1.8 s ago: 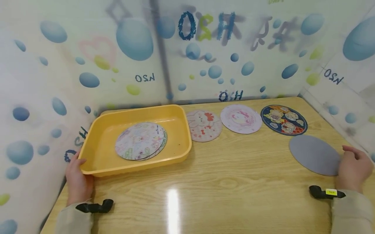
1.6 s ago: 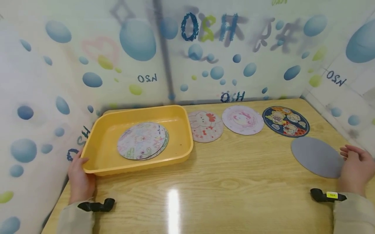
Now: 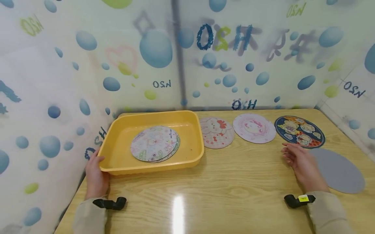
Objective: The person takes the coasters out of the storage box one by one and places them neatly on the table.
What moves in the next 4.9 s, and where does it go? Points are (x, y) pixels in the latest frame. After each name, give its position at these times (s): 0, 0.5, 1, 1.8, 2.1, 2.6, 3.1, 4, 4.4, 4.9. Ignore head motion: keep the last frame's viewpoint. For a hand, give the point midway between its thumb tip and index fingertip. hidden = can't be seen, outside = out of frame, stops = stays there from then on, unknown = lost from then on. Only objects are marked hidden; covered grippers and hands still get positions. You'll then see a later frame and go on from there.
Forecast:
right hand: (282, 144) (275, 142) (257, 137) (237, 133) (233, 133) (219, 129) (191, 141) (181, 144) (174, 148) (173, 151)

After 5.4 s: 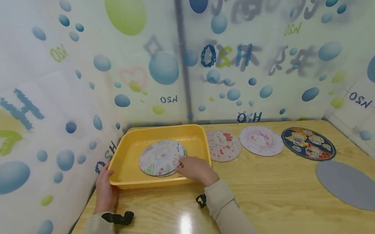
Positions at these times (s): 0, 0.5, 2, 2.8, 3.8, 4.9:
right hand: (174, 164) (172, 155) (171, 160) (174, 157) (173, 160) (174, 155)

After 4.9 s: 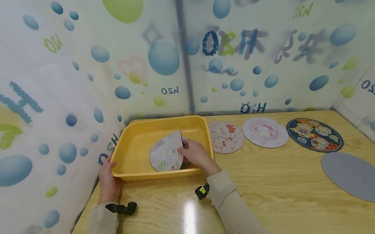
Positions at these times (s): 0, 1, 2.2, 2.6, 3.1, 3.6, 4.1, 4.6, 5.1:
pastel doodle-patterned round coaster: (168, 152) (169, 152) (170, 147) (170, 147) (170, 145) (171, 143) (173, 139) (184, 136) (187, 135)
right hand: (175, 148) (180, 153) (180, 148) (180, 147) (181, 145) (183, 141) (185, 138) (192, 134) (196, 131)

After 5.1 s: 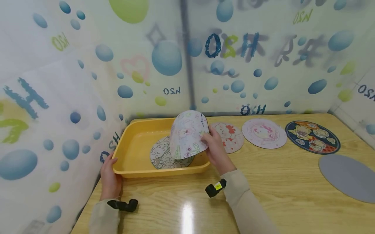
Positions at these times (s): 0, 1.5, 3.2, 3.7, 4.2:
pastel doodle-patterned round coaster: (189, 135) (221, 136) hidden hidden (285, 165)
right hand: (198, 131) (231, 133) unknown

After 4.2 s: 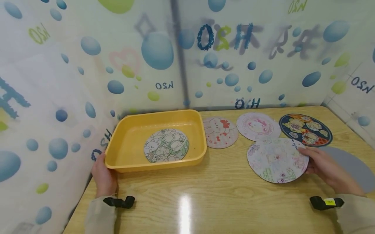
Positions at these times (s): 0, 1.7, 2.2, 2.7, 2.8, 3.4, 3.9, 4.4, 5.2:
pastel doodle-patterned round coaster: (278, 160) (282, 166) stops
right hand: (294, 151) (306, 168) (305, 168) (306, 162) (307, 161) (291, 151) (269, 150) (255, 148) (237, 144)

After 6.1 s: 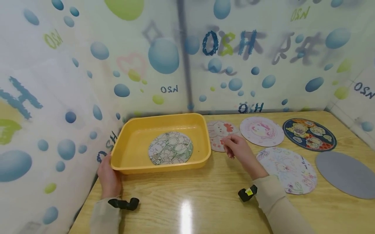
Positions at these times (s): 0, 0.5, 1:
right hand: (220, 142) (207, 140) (200, 136)

